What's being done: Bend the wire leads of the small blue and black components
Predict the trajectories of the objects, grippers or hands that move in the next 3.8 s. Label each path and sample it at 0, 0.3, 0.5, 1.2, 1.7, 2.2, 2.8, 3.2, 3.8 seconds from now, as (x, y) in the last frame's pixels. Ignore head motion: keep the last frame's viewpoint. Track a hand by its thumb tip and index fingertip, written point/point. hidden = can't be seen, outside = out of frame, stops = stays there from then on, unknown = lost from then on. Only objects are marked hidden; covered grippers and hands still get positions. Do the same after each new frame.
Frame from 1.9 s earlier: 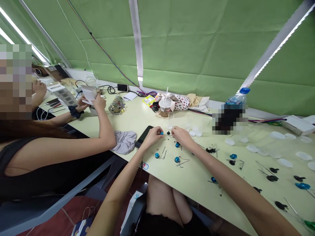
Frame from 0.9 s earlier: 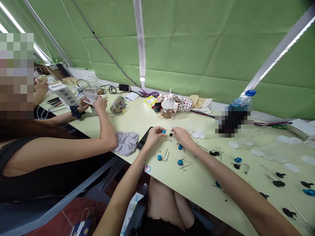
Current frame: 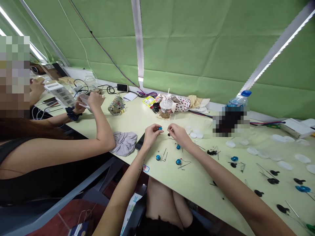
round blue component: (160, 128) (162, 130) (162, 130) (164, 132) (166, 133) (166, 133) (163, 131) (162, 132) (165, 133)
thin bent metal wire: (167, 130) (167, 125) (167, 125) (169, 127) (169, 126) (167, 125) (162, 123) (161, 124) (165, 126)
left hand: (163, 131)/(162, 128) (165, 132)/(164, 130) (165, 132)/(165, 130) (167, 135)/(166, 132) (166, 132)/(169, 130) (167, 134)/(169, 131) (165, 133)/(165, 128) (165, 131)/(165, 129) (168, 133)/(168, 132)
right hand: (170, 130)/(167, 131) (172, 124)/(173, 125) (172, 123)/(174, 125) (173, 124)/(174, 126) (174, 123)/(173, 125) (172, 122)/(168, 121) (175, 135)/(176, 136) (176, 137)/(175, 138) (182, 135)/(181, 137)

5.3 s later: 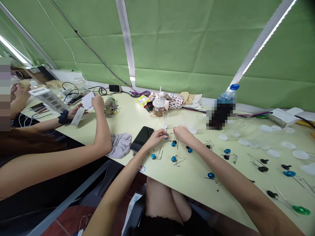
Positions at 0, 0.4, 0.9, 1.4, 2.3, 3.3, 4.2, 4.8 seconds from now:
right hand: (176, 132)/(176, 133) (178, 134)/(177, 136) (176, 135)/(175, 137) (175, 135)/(175, 137) (175, 136)/(175, 139) (174, 137)/(173, 139) (173, 137)/(173, 139) (170, 135)/(170, 137)

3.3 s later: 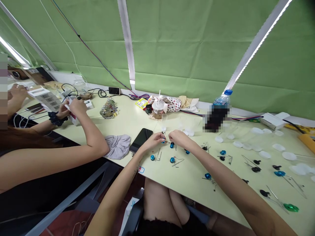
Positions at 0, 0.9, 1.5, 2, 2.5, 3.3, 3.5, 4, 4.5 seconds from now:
round blue component: (163, 141) (162, 140) (161, 136) (163, 131) (163, 129) (170, 138) (171, 140) stops
thin bent metal wire: (165, 133) (164, 132) (161, 128) (162, 123) (159, 122) (168, 129) (166, 129) (169, 129) (170, 131)
short straight metal pin: hidden hidden hidden (168, 133) (173, 131) (177, 140) (178, 142) stops
left hand: (166, 140)/(165, 140) (165, 139)/(164, 140) (164, 138)/(163, 137) (166, 132)/(164, 131) (165, 131)/(163, 129) (171, 139)/(173, 134) (173, 141)/(173, 136) (172, 141)/(175, 137) (172, 142)/(175, 139)
right hand: (173, 139)/(172, 141) (172, 139)/(171, 141) (168, 137)/(169, 138) (172, 132)/(171, 135) (177, 131)/(176, 134) (183, 144)/(180, 145) (184, 145)/(181, 147) (184, 146)/(181, 148) (183, 146)/(179, 149)

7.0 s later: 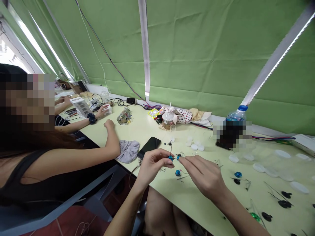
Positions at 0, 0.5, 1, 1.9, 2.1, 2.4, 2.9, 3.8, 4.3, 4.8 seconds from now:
thin bent metal wire: (171, 149) (169, 154) (160, 147) (166, 151) (163, 149) (164, 150) (164, 149) (160, 147) (165, 148) (165, 148)
left hand: (174, 160)/(174, 158) (176, 164)/(178, 166) (167, 156)/(168, 159) (172, 161)/(173, 164) (171, 159)/(172, 163) (171, 160)/(172, 163) (171, 159)/(171, 162) (169, 155)/(169, 159) (172, 158)/(172, 161) (172, 157)/(172, 160)
right hand: (186, 164)/(181, 160) (182, 163)/(179, 169) (181, 168)/(171, 160) (182, 162)/(176, 160) (184, 167)/(174, 162) (181, 163)/(174, 164) (185, 165)/(176, 160) (181, 167)/(174, 158) (182, 160)/(181, 158) (181, 163)/(175, 154)

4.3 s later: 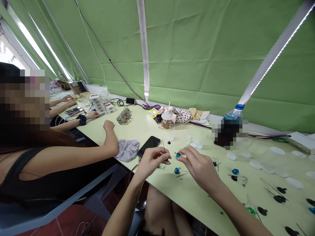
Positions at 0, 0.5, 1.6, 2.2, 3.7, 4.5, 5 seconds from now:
round blue component: hidden hidden hidden hidden (168, 154) (171, 157) (174, 162)
thin bent metal wire: (163, 145) (163, 145) (161, 146) (162, 144) (166, 144) (168, 147) (175, 154)
short straight metal pin: (173, 156) (173, 156) (172, 156) (171, 155) (175, 156) (177, 160) (179, 160)
left hand: (171, 155)/(170, 158) (170, 154)/(170, 157) (170, 154)/(170, 157) (171, 155)/(170, 158) (172, 157)/(172, 153) (176, 162)/(176, 155) (179, 166)/(178, 158)
right hand: (180, 157)/(179, 155) (179, 160)/(173, 151) (177, 163)/(172, 154) (178, 161)/(172, 155) (183, 161)/(179, 156) (183, 156)/(185, 161) (181, 155)/(185, 164)

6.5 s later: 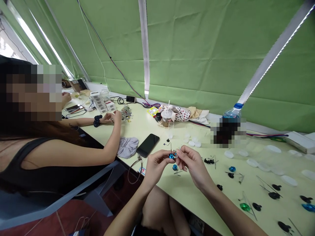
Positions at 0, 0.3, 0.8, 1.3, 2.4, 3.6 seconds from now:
round blue component: (171, 156) (166, 152) (156, 150) (147, 149) (151, 149) (173, 152)
thin bent metal wire: (171, 147) (165, 142) (150, 140) (143, 141) (147, 142) (167, 149)
short straight metal pin: (177, 151) (183, 146) (188, 140) (171, 141) (171, 143) (171, 143)
small black component: (168, 140) (168, 140) (168, 140) (168, 140) (170, 153) (177, 154)
left hand: (174, 159)/(175, 153) (168, 153)/(171, 147) (158, 151)/(158, 149) (146, 149)/(149, 146) (151, 149)/(152, 146) (176, 154)/(175, 150)
right hand: (177, 150)/(181, 160) (181, 148)/(182, 158) (192, 141)/(191, 140) (173, 140)/(172, 143) (171, 147)/(171, 150) (186, 162)/(177, 158)

